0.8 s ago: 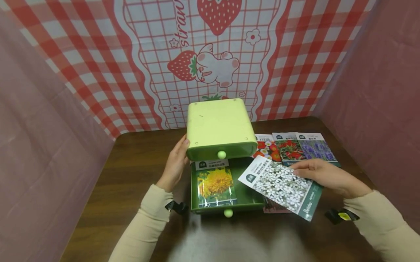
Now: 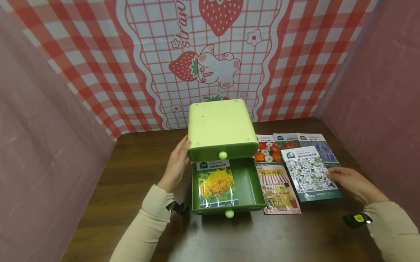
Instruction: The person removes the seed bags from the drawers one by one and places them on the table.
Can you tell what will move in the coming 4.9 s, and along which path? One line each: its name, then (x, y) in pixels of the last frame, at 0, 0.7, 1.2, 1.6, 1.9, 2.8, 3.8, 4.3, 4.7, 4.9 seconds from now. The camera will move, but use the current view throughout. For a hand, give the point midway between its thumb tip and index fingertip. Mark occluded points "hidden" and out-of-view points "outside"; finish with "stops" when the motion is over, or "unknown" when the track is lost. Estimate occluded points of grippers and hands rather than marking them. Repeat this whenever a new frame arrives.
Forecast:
white flower seed packet: (311, 173) (310, 184) stops
right hand: (329, 172) (328, 185) (330, 189) (330, 189) (331, 182) (280, 155) (227, 182) (225, 182) (225, 178) (225, 176)

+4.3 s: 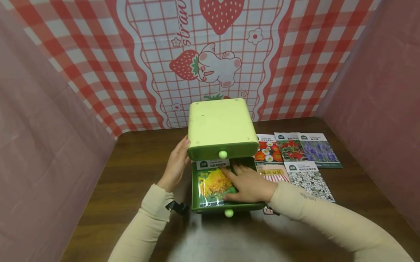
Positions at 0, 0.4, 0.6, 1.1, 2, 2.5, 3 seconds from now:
yellow flower seed packet: (217, 183) (216, 183) (214, 183) (215, 183) (214, 183) (219, 181) (228, 179)
right hand: (225, 181) (225, 178) (225, 175) (230, 166) (234, 181) (238, 178) (249, 175)

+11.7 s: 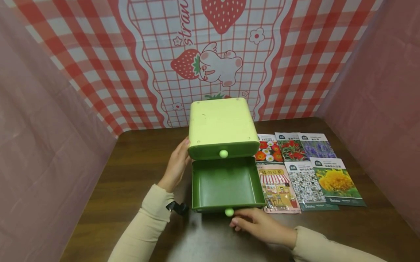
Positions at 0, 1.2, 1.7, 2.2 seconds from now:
green drawer with round knob: (228, 188) (227, 177) (225, 170) hidden
right hand: (235, 220) (229, 198) (226, 184) unknown

